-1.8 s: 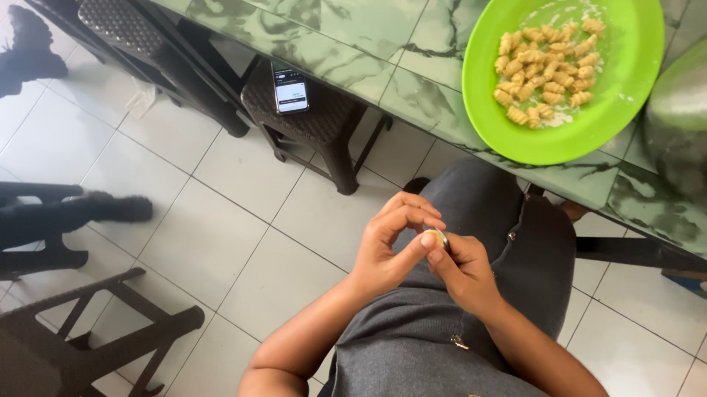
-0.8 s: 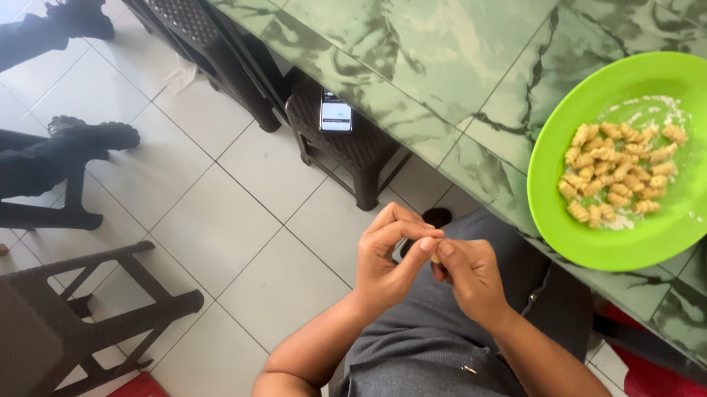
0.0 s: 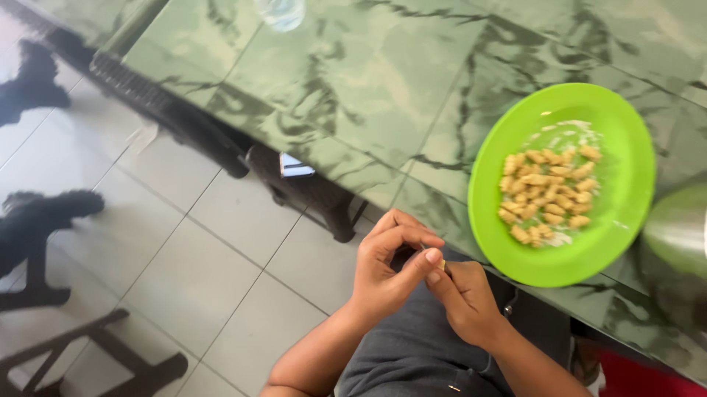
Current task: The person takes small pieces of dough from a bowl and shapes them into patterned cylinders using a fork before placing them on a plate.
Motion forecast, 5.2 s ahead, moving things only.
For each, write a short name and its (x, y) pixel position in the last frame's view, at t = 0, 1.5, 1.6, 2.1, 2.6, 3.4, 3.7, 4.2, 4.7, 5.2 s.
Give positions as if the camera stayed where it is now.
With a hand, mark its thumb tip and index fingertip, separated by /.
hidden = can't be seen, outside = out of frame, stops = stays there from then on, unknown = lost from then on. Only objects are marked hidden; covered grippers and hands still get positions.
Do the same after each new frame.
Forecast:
metal fork: (440, 262) hidden hidden (665, 332) (650, 305) (623, 302) (614, 296) (599, 286) (574, 275) (560, 264)
small dough piece: (441, 264) outside outside (691, 325) (687, 297) (638, 300) (623, 296) (621, 279) (587, 270) (570, 256)
left hand: (436, 252)/(438, 246) outside outside outside outside (673, 296)/(672, 286) (660, 289)/(657, 280) (644, 294)/(660, 273) (607, 269)/(603, 258) (587, 250)/(583, 240)
right hand: (431, 270)/(440, 294) (666, 326)/(644, 355) (670, 330)/(646, 359) (660, 338)/(626, 334) (649, 309)/(628, 338) (618, 301)/(606, 327) (626, 288)/(606, 325) (609, 289)/(602, 323) (572, 271)/(568, 310) (566, 270)/(548, 295)

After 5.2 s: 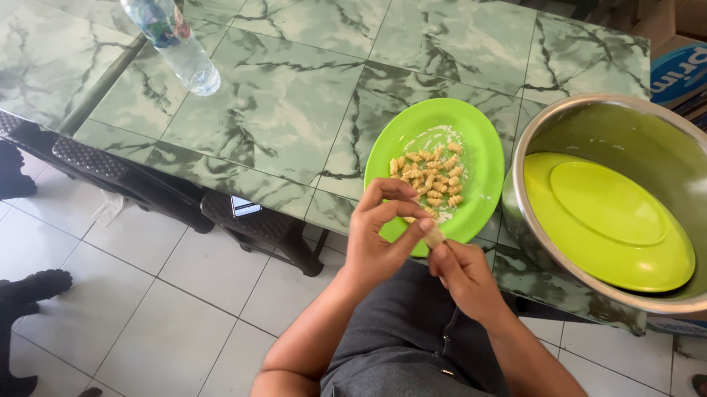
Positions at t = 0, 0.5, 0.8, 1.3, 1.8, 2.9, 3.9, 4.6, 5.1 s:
metal fork: (439, 246) (433, 241) (438, 231) (435, 230) (436, 235) (510, 244) (542, 248) (545, 251) (539, 249)
small dough piece: (432, 234) (424, 223) (429, 211) (428, 204) (430, 202) (522, 215) (561, 207) (584, 205) (575, 199)
left hand: (429, 222)/(423, 215) (419, 214)/(416, 203) (436, 235)/(428, 218) (423, 215)/(420, 207) (428, 221)/(428, 216) (526, 212)/(531, 199) (579, 195)/(586, 185) (588, 203)/(588, 195) (573, 194)/(569, 198)
right hand: (440, 249)/(437, 275) (435, 255)/(415, 258) (439, 246)/(427, 253) (435, 245)/(416, 248) (435, 248)/(417, 250) (502, 262)/(481, 260) (533, 265)/(508, 255) (536, 265)/(512, 257) (537, 264)/(507, 262)

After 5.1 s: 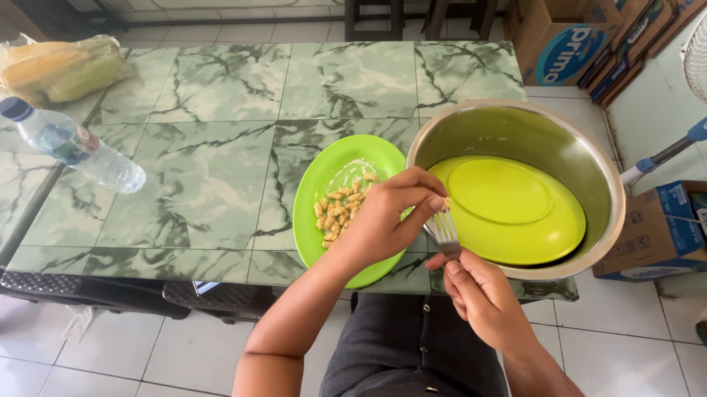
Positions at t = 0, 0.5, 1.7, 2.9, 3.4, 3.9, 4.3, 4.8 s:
metal fork: (451, 249) (447, 248) (525, 227) (623, 189) (617, 193) (614, 194) stops
yellow-green oval plastic plate: (502, 205) (502, 205) (497, 205) (517, 183) stops
small dough piece: (445, 203) (427, 207) hidden hidden hidden hidden hidden hidden
left hand: (440, 200)/(442, 203) (425, 209)/(428, 210) (475, 220)/(463, 199) (493, 264)/(478, 244) (483, 267)/(487, 249) (484, 253)/(497, 249) (506, 263)/(499, 248) (478, 252)/(500, 255)
right hand: (451, 264)/(430, 269) (452, 261)/(452, 283) (529, 269)/(528, 230) (565, 201)/(587, 173) (561, 206)/(588, 175) (561, 207)/(588, 177) (561, 204)/(591, 179) (559, 208)/(588, 184)

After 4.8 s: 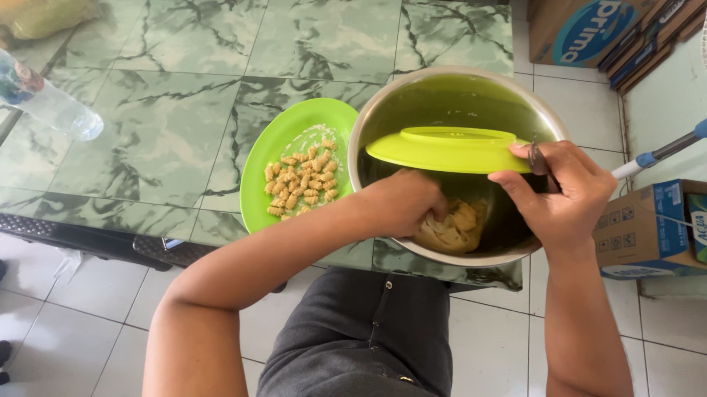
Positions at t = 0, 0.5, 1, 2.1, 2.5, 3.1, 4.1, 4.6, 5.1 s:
metal fork: (541, 165) (537, 164) (537, 163) (534, 162) (534, 162) (533, 161) (506, 191) (534, 166) (531, 167)
small dough piece: hidden hidden hidden hidden hidden (422, 197) (412, 158) hidden hidden
left hand: (418, 215)/(440, 220) (406, 212)/(416, 207) (416, 215)/(426, 210) (399, 204)/(419, 198) (403, 208)/(414, 200) (418, 202)/(422, 196) (395, 153)/(408, 152) (417, 204)/(423, 204) (407, 213)/(414, 210)
right hand: (489, 175)/(524, 153) (487, 172)/(521, 155) (489, 170)/(521, 154) (488, 167)/(519, 154) (490, 167)/(519, 155) (490, 166)/(519, 154) (475, 200)/(502, 180) (490, 170)/(519, 156) (486, 172)/(518, 159)

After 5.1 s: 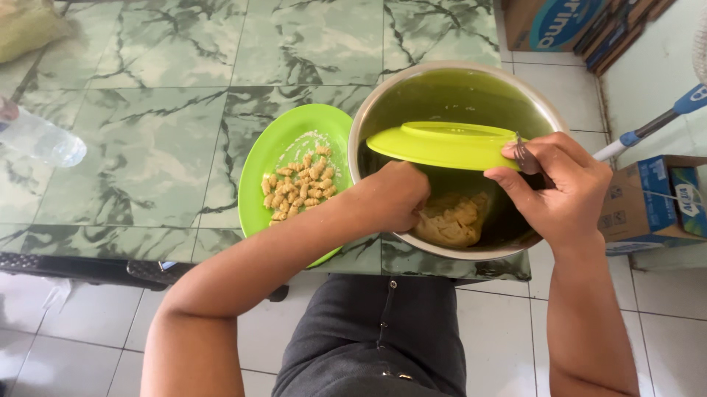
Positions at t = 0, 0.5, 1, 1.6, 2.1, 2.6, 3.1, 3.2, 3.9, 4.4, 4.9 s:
metal fork: (529, 162) (520, 170) (480, 208) (483, 171) (504, 205) (505, 221) (494, 219) (494, 219) (470, 227) (469, 214) (407, 227)
yellow-green oval plastic plate: (453, 147) (452, 153) (454, 178) stops
small dough piece: hidden hidden (412, 153) (421, 191) (428, 193) (426, 196) (420, 202) (425, 202) (408, 215) (395, 212) (362, 229)
left hand: (408, 216)/(414, 212) (407, 212)/(426, 219) (402, 163)/(407, 152) (409, 194)/(414, 189) (417, 193)/(425, 171) (416, 196)/(420, 190) (414, 200)/(417, 203) (420, 204)/(421, 206) (409, 217)/(410, 214) (385, 211)/(387, 208) (350, 218)/(353, 218)
right hand: (486, 171)/(515, 155) (484, 180)/(512, 161) (472, 234)/(493, 209) (427, 184)/(427, 185) (431, 205)/(441, 193) (429, 210)/(442, 202) (423, 218)/(432, 209) (425, 214)/(430, 211) (413, 224)/(411, 213) (402, 226)/(405, 213) (361, 241)/(371, 247)

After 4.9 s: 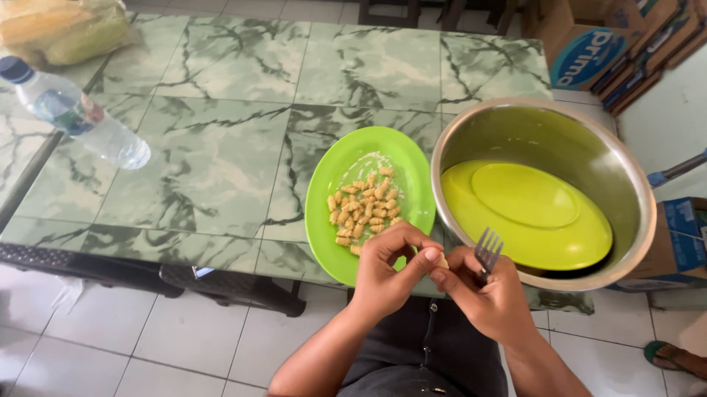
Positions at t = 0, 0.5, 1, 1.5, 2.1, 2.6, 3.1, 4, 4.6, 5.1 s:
metal fork: (485, 262) (416, 271) (391, 272) (363, 271) (333, 270) (330, 301) (327, 325) (339, 376) (367, 391) outside
small dough piece: (441, 261) (398, 270) (380, 261) (331, 246) (322, 267) (314, 305) (312, 330) (320, 382) (349, 393) outside
left hand: (435, 251)/(435, 250) (392, 260)/(387, 260) (370, 251)/(365, 249) (315, 245)/(309, 232) (302, 263)/(305, 257) (291, 307)/(290, 302) (290, 329)/(286, 327) (300, 380)/(296, 379) outside/(327, 392) outside
right hand: (435, 274)/(444, 280) (422, 283)/(411, 289) (388, 279)/(376, 272) (339, 252)/(354, 279) (332, 259)/(339, 289) (317, 312)/(340, 323) (309, 339)/(337, 342) (327, 394)/outside (367, 392)/outside outside

